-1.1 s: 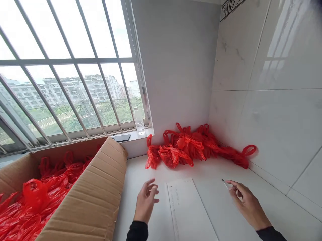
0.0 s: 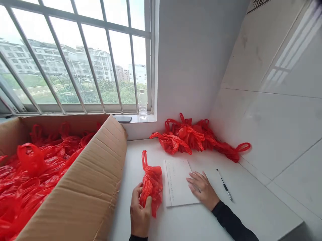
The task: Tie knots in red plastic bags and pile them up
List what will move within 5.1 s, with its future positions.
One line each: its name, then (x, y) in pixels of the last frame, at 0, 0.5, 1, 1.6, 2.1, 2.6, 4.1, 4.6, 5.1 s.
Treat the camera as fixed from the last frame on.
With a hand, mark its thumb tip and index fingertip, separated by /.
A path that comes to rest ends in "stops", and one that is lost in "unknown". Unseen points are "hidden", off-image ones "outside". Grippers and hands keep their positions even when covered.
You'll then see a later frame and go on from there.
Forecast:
red plastic bag: (152, 187) (151, 196) (157, 193) (161, 183) (161, 180) (162, 185) (199, 235) outside outside
left hand: (149, 195)/(147, 189) (153, 194)/(150, 183) (158, 199)/(161, 191) (147, 182)/(148, 182) (151, 182)/(150, 178) (147, 182)/(146, 180) outside/(169, 236) unknown
right hand: (191, 186)/(186, 181) (190, 185)/(187, 179) (183, 189)/(179, 180) (176, 173)/(174, 171) (172, 174)/(173, 178) (186, 185)/(184, 173) (227, 240)/(230, 234) outside/(187, 240) (191, 215)/(192, 227)

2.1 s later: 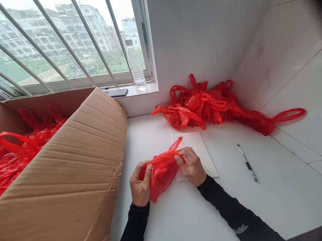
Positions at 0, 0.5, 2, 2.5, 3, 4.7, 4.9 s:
red plastic bag: (161, 173) (165, 176) hidden outside outside hidden outside
left hand: (152, 168)/(151, 163) (147, 168)/(148, 165) outside unknown
right hand: (178, 158)/(180, 162) (196, 172)/(194, 157) outside outside/(198, 232) (202, 208)/(204, 218) unknown

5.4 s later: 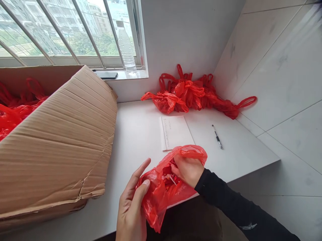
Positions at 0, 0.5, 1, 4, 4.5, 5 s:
red plastic bag: (169, 183) (169, 183) (169, 187) (158, 183) stops
left hand: (151, 178)/(146, 161) (158, 184)/(144, 162) (151, 183)/(138, 163) (146, 174)/(135, 161) unknown
right hand: (176, 163)/(178, 166) (177, 161)/(179, 164) (183, 176)/(178, 172) (162, 180)/(160, 173) unknown

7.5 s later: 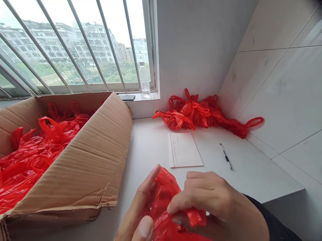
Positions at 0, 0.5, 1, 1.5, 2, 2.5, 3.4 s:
red plastic bag: (170, 209) (176, 215) (171, 203) (172, 203) (166, 201) (173, 203) (169, 205)
right hand: (176, 220)/(168, 215) (187, 187)/(183, 187) (180, 201)/(169, 185) (183, 167)/(183, 173) (176, 190)/(167, 170) (173, 178)/(171, 180) (181, 191)/(179, 188)

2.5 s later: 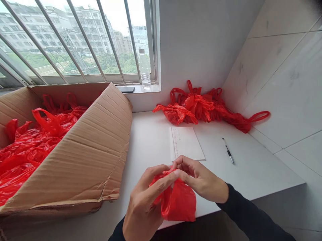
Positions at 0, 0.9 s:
left hand: (167, 187)/(181, 177) (171, 199)/(174, 179)
right hand: (176, 172)/(173, 175) (183, 185)/(180, 182)

